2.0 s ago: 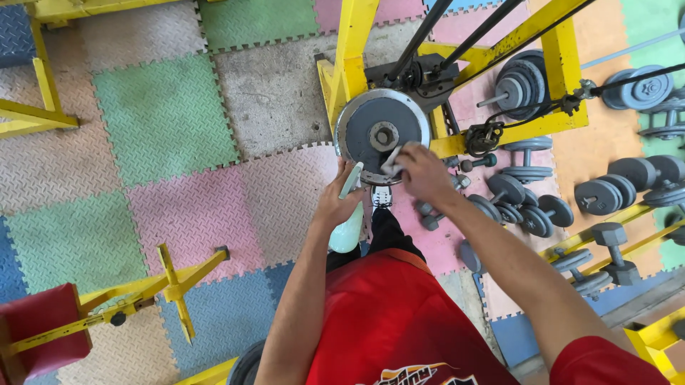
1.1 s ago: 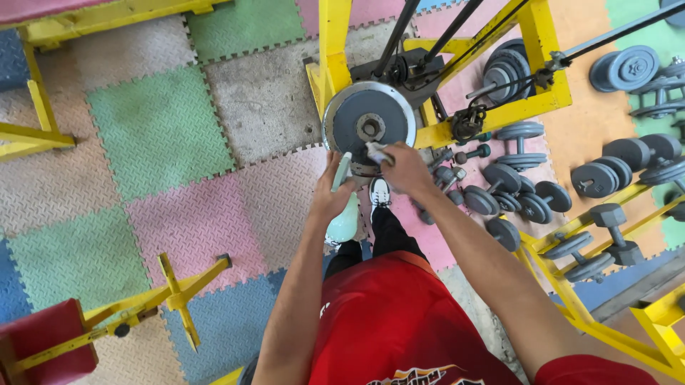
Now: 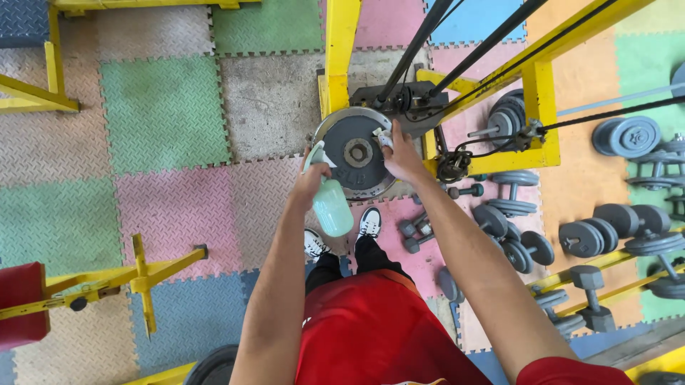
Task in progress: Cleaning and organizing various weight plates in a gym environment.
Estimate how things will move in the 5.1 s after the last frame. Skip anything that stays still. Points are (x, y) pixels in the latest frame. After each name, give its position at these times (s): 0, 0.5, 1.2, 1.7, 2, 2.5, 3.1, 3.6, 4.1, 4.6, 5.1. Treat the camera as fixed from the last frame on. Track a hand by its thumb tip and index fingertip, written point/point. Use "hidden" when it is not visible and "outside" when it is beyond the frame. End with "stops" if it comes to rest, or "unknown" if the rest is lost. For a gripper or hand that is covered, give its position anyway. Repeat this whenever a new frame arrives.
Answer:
pale green spray bottle: (330, 201) (335, 211) (324, 217) (321, 222) (319, 219) (313, 222) (348, 225) (450, 211) (536, 163) (542, 153) (539, 149)
off-white cleaning rag: (383, 137) (381, 139) (352, 139) (367, 134) (373, 137) (353, 161) (425, 191) (519, 191) (580, 145) (552, 143) (557, 144)
left hand: (326, 172)/(310, 146) (331, 184)/(307, 158) (327, 194)/(303, 157) (328, 196)/(310, 162) (326, 193)/(308, 157) (315, 201)/(302, 160) (363, 205)/(373, 189) (478, 213)/(480, 185) (565, 183)/(568, 140) (572, 168)/(567, 131) (564, 170)/(560, 118)
right hand: (385, 147)/(398, 118) (382, 149)/(391, 118) (327, 154)/(319, 146) (374, 145)/(370, 136) (377, 149)/(377, 142) (337, 194)/(329, 186) (429, 204)/(434, 193) (525, 201)/(539, 189) (595, 162)/(602, 152) (547, 177)/(542, 168) (552, 174)/(553, 164)

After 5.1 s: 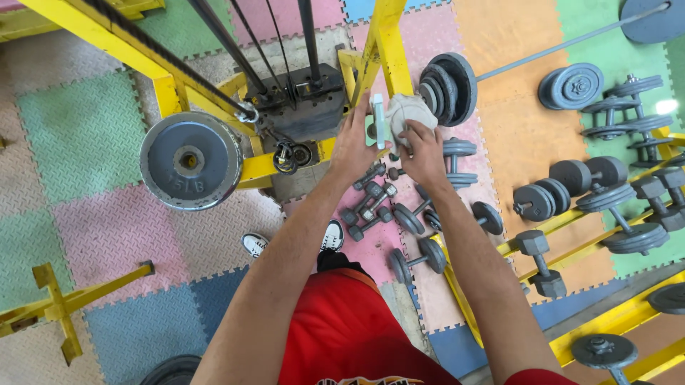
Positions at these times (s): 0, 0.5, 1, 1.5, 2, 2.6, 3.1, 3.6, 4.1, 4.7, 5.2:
off-white cleaning rag: (412, 115) (409, 120) (399, 135) (399, 135) (399, 135) (399, 135) hidden hidden hidden hidden hidden
left hand: (390, 147)/(364, 91) (352, 173)/(326, 128) (237, 257)/(233, 240) (181, 353)/(177, 339) outside/(188, 378) outside outside outside outside outside outside
right hand: (402, 150)/(400, 139) (392, 158)/(390, 146) (290, 236)/(284, 234) (219, 322)/(209, 320) (229, 348)/(222, 344) outside outside outside outside outside outside

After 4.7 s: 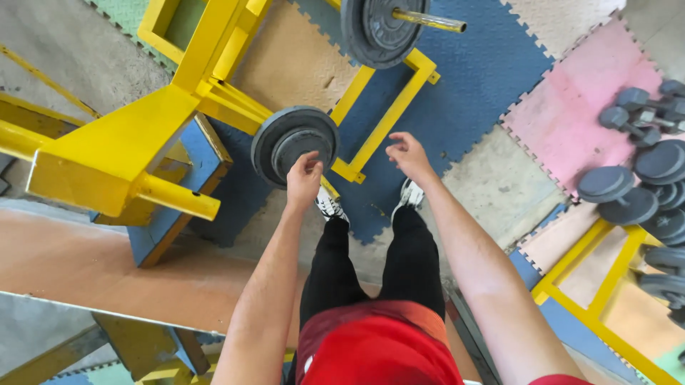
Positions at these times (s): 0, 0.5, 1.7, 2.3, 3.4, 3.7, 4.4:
dark gray 10 lb weight plate: (304, 155) (304, 155) (309, 152) (313, 160) (388, 196) (424, 192) (592, 254)
left hand: (319, 164)/(316, 153) (298, 162)/(284, 155) (302, 155)/(285, 140) (302, 163)/(288, 161) (371, 186)/(353, 182) (406, 173)/(389, 166) (579, 213)/(551, 191)
right hand: (388, 149)/(389, 138) (349, 168)/(351, 156) (327, 155)/(336, 151) (332, 150)/(332, 154) (409, 175)/(406, 181) (461, 179)/(456, 180) (627, 243)/(611, 253)

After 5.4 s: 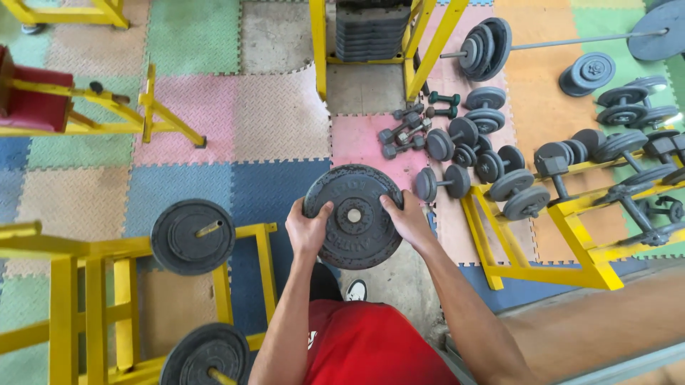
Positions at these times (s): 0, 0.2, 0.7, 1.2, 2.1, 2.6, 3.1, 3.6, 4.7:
dark gray 10 lb weight plate: (353, 216) (344, 182) (314, 95) (327, 49) outside outside outside outside outside
left hand: (329, 204)/(312, 198) (318, 165)/(303, 160) (286, 66)/(277, 65) (301, 17)/(291, 19) outside outside outside outside outside
right hand: (383, 198)/(395, 205) (370, 164)/(383, 171) (336, 76)/(351, 76) (349, 31)/(363, 37) outside outside outside outside outside

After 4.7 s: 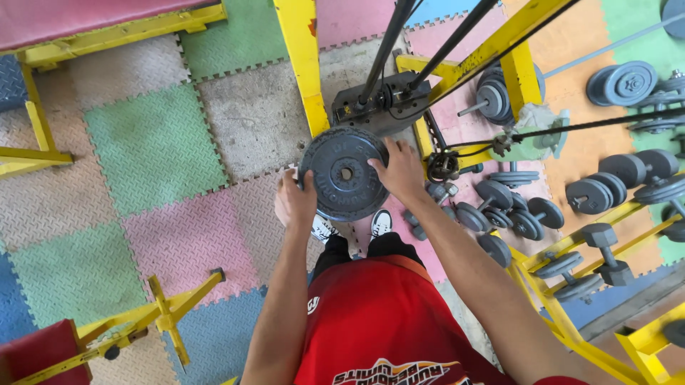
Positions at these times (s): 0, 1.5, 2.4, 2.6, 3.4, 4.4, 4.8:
pale green spray bottle: (530, 141) (535, 141) (429, 216) (376, 233) (323, 251) (318, 247) (315, 246)
off-white cleaning rag: (538, 122) (537, 120) (468, 177) (425, 192) (365, 143) (327, 144) (369, 179)
left hand: (309, 173)/(292, 172) (564, 156)/(541, 113) (448, 203)/(449, 181) (390, 219)/(384, 189) (330, 225)/(329, 205) (322, 225)/(310, 193) (319, 223)/(310, 194)
right hand: (369, 163)/(386, 138) (530, 147)/(535, 130) (477, 185)/(482, 173) (428, 196)/(431, 186) (367, 162)/(363, 151) (328, 158)/(330, 150) (373, 200)/(372, 192)

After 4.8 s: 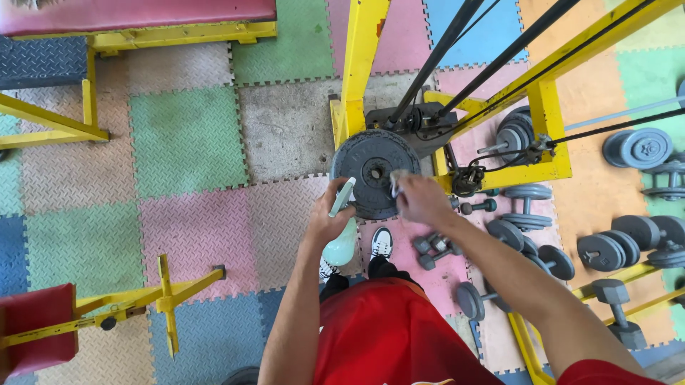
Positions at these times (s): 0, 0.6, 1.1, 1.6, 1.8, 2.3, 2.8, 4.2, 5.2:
pale green spray bottle: (339, 234) (342, 234) (343, 234) (337, 230) (335, 221) (347, 212) (352, 205) (345, 188) (324, 247)
off-white cleaning rag: (398, 183) (362, 204) (370, 139) (407, 169) (420, 163) (411, 184) (410, 182) (419, 146) hidden
dark gray 10 lb weight plate: (375, 173) (375, 173) (375, 173) (375, 173) (375, 173) (376, 173) (377, 173) (380, 134) (380, 192)
left hand: (350, 209)/(346, 180) (350, 207)/(343, 179) (350, 207)/(345, 182) (345, 201)/(338, 175) (342, 189)/(326, 160) (348, 183)/(343, 173) (348, 174)/(345, 170) (334, 164)/(342, 161) (326, 221)/(335, 217)
right hand: (401, 200)/(401, 192) (371, 207)/(361, 196) (374, 149)/(373, 140) (418, 179)/(416, 169) (430, 148)/(427, 153) (403, 161)/(420, 164) (407, 159)/(417, 161) (412, 135)/(425, 125) (422, 225)/(413, 212)

